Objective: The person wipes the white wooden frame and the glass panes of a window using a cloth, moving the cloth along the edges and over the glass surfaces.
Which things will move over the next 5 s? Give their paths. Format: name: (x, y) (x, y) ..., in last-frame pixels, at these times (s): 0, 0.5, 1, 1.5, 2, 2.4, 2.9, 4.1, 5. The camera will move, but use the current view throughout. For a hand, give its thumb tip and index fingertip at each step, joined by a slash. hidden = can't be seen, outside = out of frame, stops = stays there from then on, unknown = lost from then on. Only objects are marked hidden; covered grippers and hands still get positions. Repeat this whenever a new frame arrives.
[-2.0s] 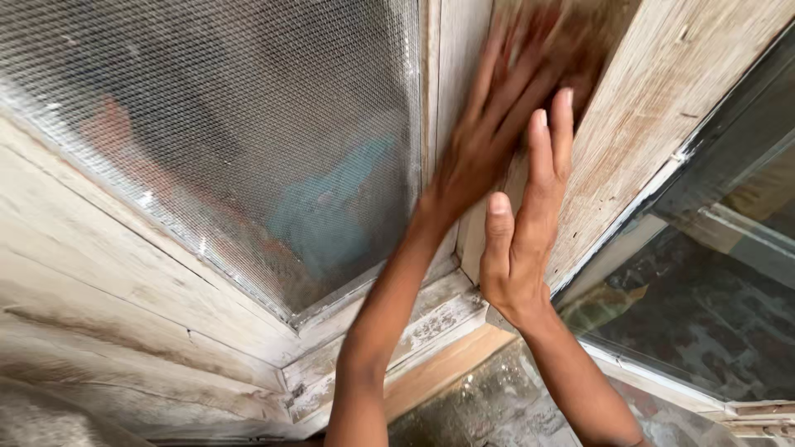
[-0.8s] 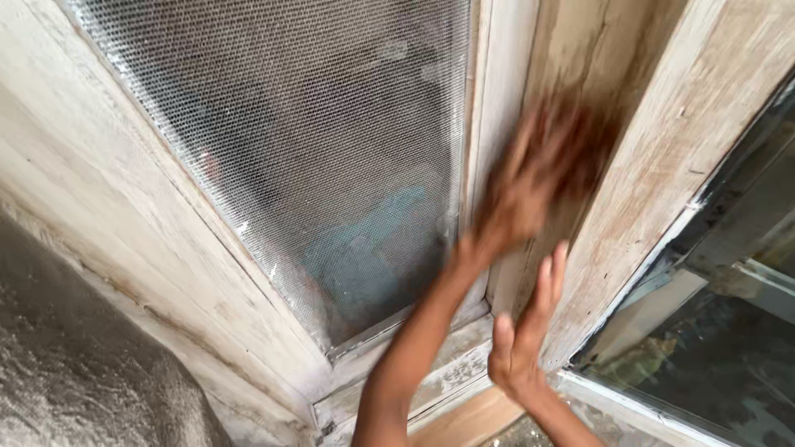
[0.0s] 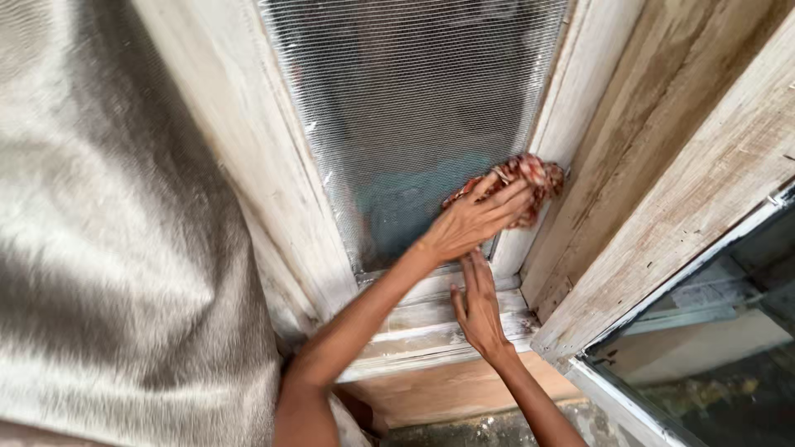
red and white patterned cloth: (519, 186) (546, 184) (561, 51) (462, 1) (401, 35) (614, 22) (448, 121) (502, 288) (496, 284)
wood-framed mesh screen panel: (416, 112) (416, 112) (416, 112) (416, 112) (416, 112) (416, 112) (416, 112) (416, 112) (406, 159)
left hand: (511, 215)/(534, 194) (538, 154)/(569, 134) (552, 86)/(586, 53) (447, 20)/outside (401, 44)/(394, 13) (597, 37)/outside (434, 153)/(436, 130) (512, 318)/(515, 303) (506, 279)/(509, 274)
right hand: (457, 285)/(468, 254) (458, 299)/(462, 270) (458, 300)/(462, 272) (457, 299)/(463, 270) (460, 302)/(462, 274) (459, 301)/(461, 272) (463, 299)/(465, 271) (523, 324)/(527, 301) (487, 242)/(461, 219)

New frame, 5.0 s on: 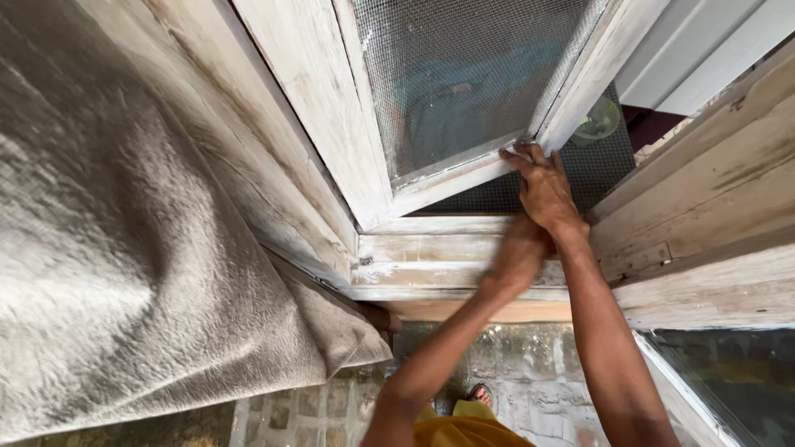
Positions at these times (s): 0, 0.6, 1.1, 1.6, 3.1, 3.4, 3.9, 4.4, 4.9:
red and white patterned cloth: (532, 231) (444, 242) (492, 172) (589, 263) outside outside outside outside hidden
wood-framed mesh screen panel: (466, 68) (474, 66) (528, 70) outside stops
wood-framed glass window panel with handle: (733, 366) (733, 366) (733, 366) (733, 366) (733, 366) (733, 366) (733, 366) outside outside
left hand: (545, 228)/(550, 221) (430, 260)/(444, 234) (487, 199)/(507, 186) (547, 246)/(570, 233) outside outside outside outside unknown
right hand: (530, 182)/(505, 151) (535, 190)/(509, 160) (543, 210)/(517, 170) (519, 273)/(529, 249) outside outside outside outside outside

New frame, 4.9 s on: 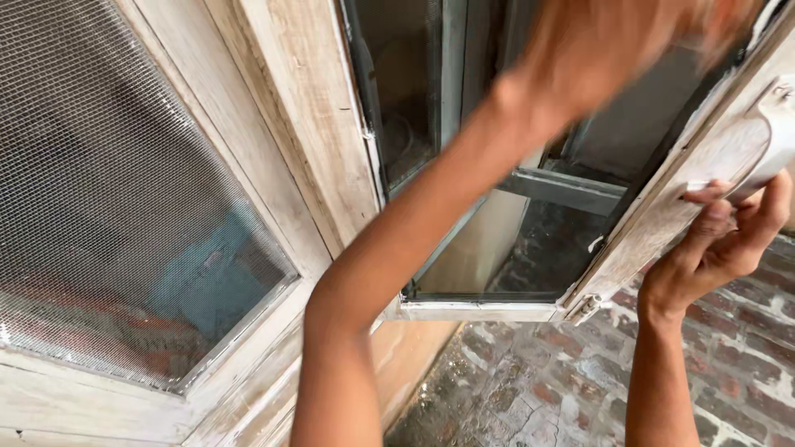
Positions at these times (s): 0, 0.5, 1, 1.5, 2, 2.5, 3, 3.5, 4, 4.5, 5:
red and white patterned cloth: (718, 22) outside (579, 9) (560, 42) outside outside outside outside outside outside outside
wood-framed glass window panel with handle: (534, 130) (538, 98) (547, 119) (580, 67) (567, 23) (567, 7) (558, 49) stops
left hand: (637, 62)/(701, 9) outside (574, 118)/(597, 73) (577, 138)/(579, 58) (608, 67)/(606, 9) outside outside outside outside outside outside
right hand: (719, 212)/(773, 176) (719, 202)/(763, 172) (709, 211)/(754, 182) (656, 227)/(735, 198) (707, 198)/(684, 216) (705, 200)/(690, 213) (758, 139)/outside (765, 73)/outside outside outside outside

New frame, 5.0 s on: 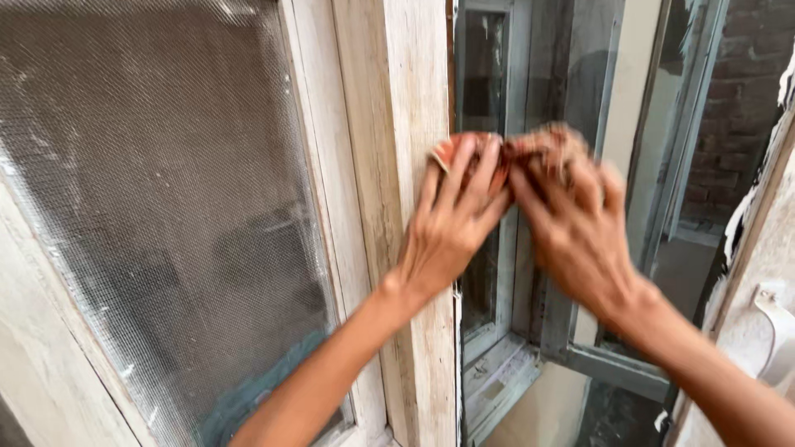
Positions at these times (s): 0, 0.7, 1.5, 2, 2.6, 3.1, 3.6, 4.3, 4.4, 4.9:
red and white patterned cloth: (515, 151) (616, 287) (644, 269) (525, 374) outside outside outside outside outside outside
wood-framed glass window panel with handle: (596, 199) (596, 199) (596, 199) (596, 199) (596, 199) (596, 199) (596, 199) (570, 297) (575, 297) (542, 443)
left hand: (483, 184)/(510, 167) (592, 307)/(608, 288) (602, 315)/(624, 288) (506, 395)/(520, 376) outside outside outside outside outside outside
right hand: (542, 187)/(514, 144) (620, 318)/(615, 289) (632, 305)/(635, 278) (542, 414)/(539, 380) outside outside outside outside outside outside

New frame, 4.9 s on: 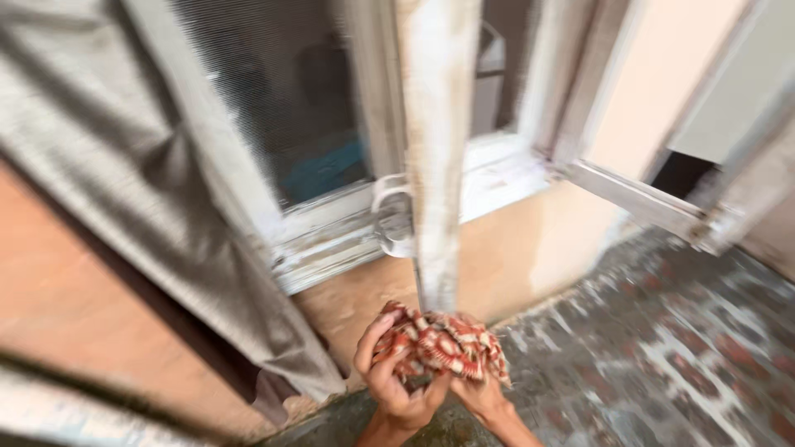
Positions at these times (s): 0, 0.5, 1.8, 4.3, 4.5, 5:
red and white patterned cloth: (441, 348) (274, 236) (216, 24) outside (356, 60) (340, 115)
wood-framed glass window panel with handle: (435, 124) (280, 127) (222, 81) stops
left hand: (449, 358)/(403, 335) (270, 245)/(274, 222) (225, 89)/(221, 52) outside (328, 58)/(335, 29) (329, 129)/(331, 106)
right hand: (439, 363)/(441, 333) (299, 336)/(302, 312) (261, 73)/(230, 43) unknown

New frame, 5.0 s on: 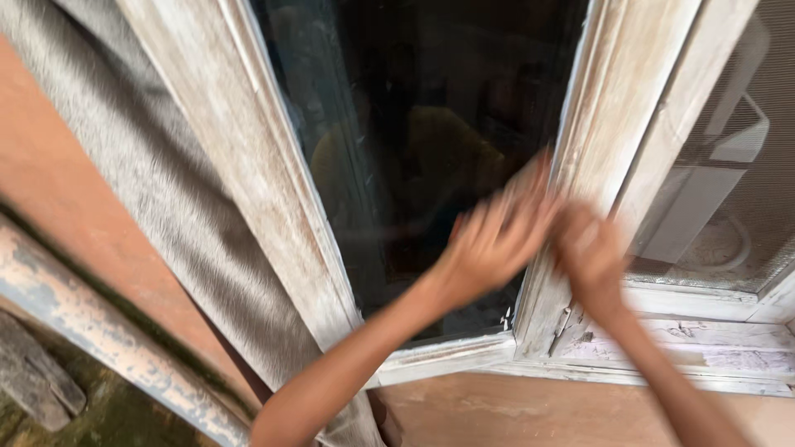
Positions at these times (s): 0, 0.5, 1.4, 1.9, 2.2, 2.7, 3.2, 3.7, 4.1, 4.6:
red and white patterned cloth: (547, 205) (407, 100) (436, 283) (514, 194) (460, 312) (367, 214) (343, 208) (393, 327) (488, 324) (457, 337)
left hand: (525, 224)/(545, 199) (384, 147)/(389, 117) (436, 295)/(438, 284) (514, 214)/(520, 192) (456, 328)/(464, 315) (369, 250)/(367, 234) (339, 229)/(343, 215) (390, 346)/(395, 329) (470, 349)/(481, 328) (459, 353)/(462, 347)
right hand: (557, 227)/(555, 208) (442, 161)/(428, 145) (458, 285)/(445, 271) (529, 221)/(530, 193) (486, 328)/(478, 310) (399, 258)/(390, 236) (364, 233)/(350, 215) (409, 344)/(396, 320) (501, 343)/(488, 328) (480, 354)/(470, 342)

